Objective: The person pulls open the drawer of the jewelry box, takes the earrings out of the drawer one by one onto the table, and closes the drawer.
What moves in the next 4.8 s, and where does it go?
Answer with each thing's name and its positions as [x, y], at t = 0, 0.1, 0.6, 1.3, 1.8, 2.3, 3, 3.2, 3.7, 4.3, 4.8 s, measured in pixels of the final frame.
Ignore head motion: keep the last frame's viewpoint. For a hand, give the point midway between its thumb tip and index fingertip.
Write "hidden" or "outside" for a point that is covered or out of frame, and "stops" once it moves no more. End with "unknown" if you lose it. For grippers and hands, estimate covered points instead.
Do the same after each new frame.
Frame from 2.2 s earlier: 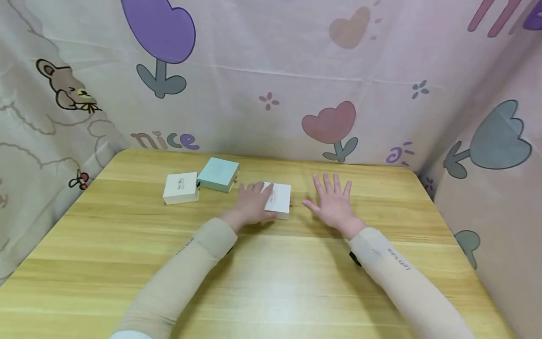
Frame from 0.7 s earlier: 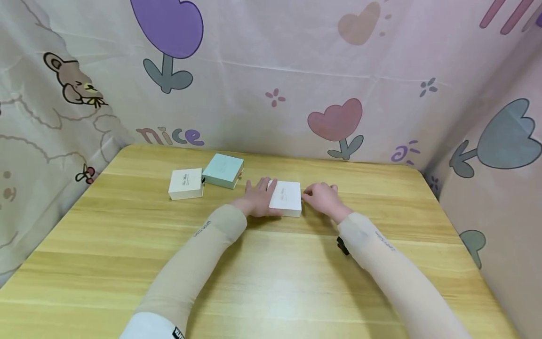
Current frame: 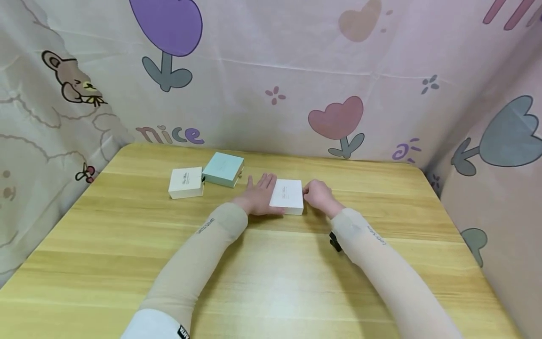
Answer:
right hand: [299, 196] [300, 196] [304, 199] [311, 201] [316, 202] [319, 203] [322, 203] [322, 203] [322, 201] [304, 192] [306, 193]

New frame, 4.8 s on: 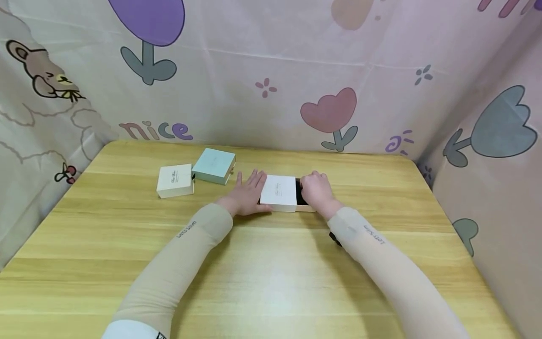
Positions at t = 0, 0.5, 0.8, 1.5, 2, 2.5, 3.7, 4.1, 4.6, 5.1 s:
pearl stud earring: hidden [326, 171] [346, 175] [346, 185] hidden hidden [339, 181] stops
pearl stud earring: [304, 198] [304, 198] [304, 198] [304, 198] [304, 198] [304, 198] hidden hidden hidden [339, 179]
right hand: [300, 189] [323, 173] [343, 176] [344, 186] [346, 177] [337, 171] [298, 201] [301, 199] [306, 196] [335, 179]

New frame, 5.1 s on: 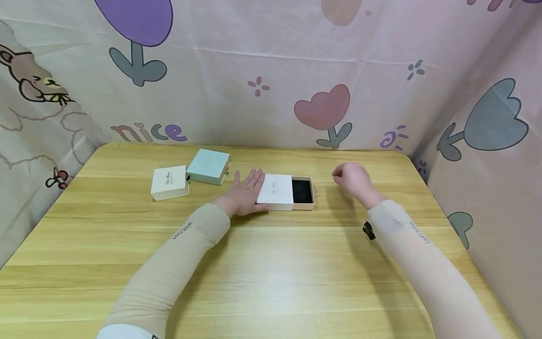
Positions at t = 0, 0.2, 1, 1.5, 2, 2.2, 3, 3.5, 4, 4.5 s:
pearl stud earring: [334, 177] [340, 178] [342, 183] stops
right hand: [330, 177] [338, 179] [342, 184] [343, 182] [342, 175] [328, 172] [304, 192] [303, 191] [299, 191] [295, 191]

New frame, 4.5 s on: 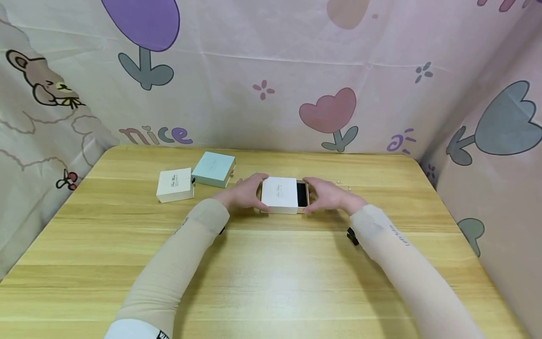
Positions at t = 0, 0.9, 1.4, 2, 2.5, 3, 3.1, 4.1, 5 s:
white jewelry box with pink drawer: [280, 195] [280, 195] [280, 195] [280, 194] [281, 194] [291, 188] [292, 186] [299, 173] [299, 173]
right hand: [299, 195] [294, 195] [284, 197] [282, 196] [284, 196] [295, 192] [296, 191] [304, 175] [304, 168]

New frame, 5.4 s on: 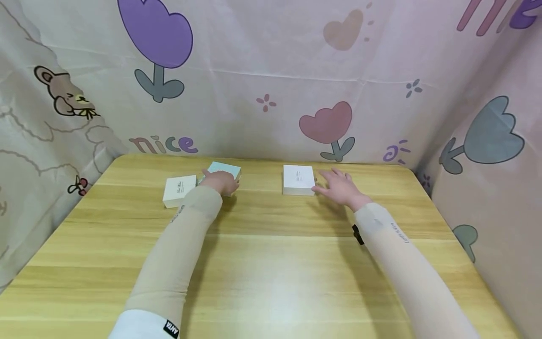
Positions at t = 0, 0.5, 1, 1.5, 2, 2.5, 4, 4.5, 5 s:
light blue jewelry box: [222, 177] [233, 185] [241, 191] [242, 190] [247, 194] [261, 204] hidden hidden [281, 206]
left hand: [227, 189] [230, 190] [236, 196] [229, 190] [236, 195] [248, 204] unknown
right hand: [311, 180] [315, 182] [317, 184] [318, 188] [316, 191] [316, 192] [300, 203] [293, 206] [293, 207]

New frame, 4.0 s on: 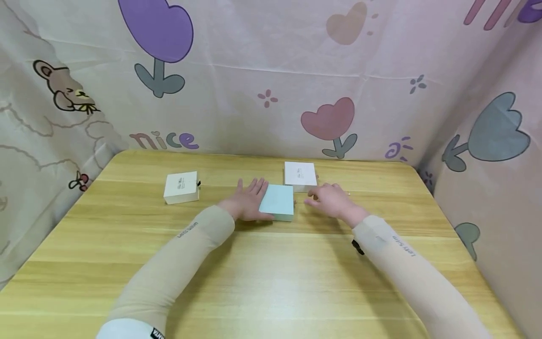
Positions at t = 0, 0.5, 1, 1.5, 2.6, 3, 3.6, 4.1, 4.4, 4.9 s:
right hand: [301, 200] [294, 203] [294, 204] [302, 205] [315, 205] [318, 206] [311, 193] [299, 201] [300, 200] [306, 193]

